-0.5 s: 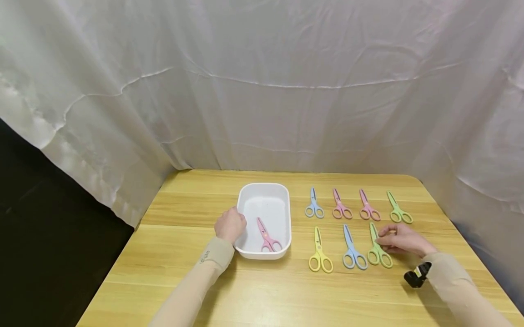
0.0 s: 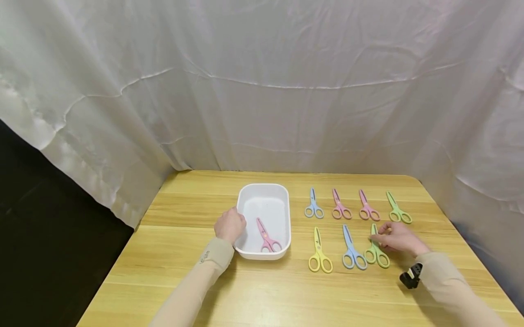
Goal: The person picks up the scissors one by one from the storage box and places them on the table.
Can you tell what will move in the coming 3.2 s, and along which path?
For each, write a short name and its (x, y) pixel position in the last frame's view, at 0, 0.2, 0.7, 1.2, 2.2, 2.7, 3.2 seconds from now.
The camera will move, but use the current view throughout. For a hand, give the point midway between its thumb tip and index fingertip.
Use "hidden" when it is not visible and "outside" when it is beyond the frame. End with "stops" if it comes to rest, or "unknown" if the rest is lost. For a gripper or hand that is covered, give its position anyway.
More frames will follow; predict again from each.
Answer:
right hand: (376, 237) (375, 236) (380, 239) (382, 240) (369, 226) (352, 220) (336, 219)

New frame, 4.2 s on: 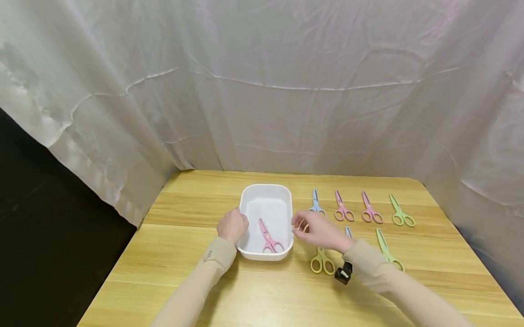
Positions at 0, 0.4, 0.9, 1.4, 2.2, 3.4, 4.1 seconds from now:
right hand: (295, 229) (281, 235) (270, 240) (266, 244) (264, 246) (267, 247) (269, 246)

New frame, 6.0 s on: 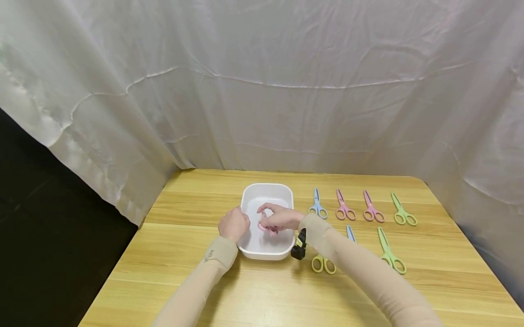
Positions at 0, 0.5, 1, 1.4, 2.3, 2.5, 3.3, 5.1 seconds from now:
pink scissors: (269, 228) (264, 223) (262, 213) (261, 214) (265, 209) (267, 207) (271, 213) (356, 221)
right hand: (261, 222) (262, 212) (259, 212) (258, 214) (262, 204) (264, 202) (268, 207) (353, 218)

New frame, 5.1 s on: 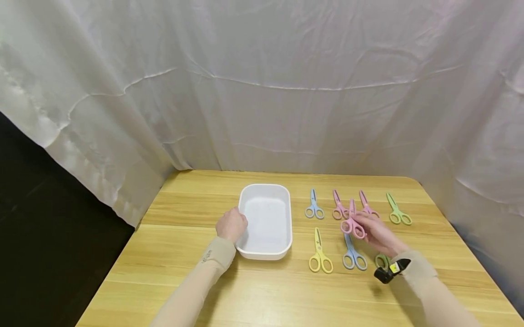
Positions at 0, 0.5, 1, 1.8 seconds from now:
pink scissors: (352, 221) (373, 227) (387, 236) (409, 250)
right hand: (350, 217) (372, 221) unknown

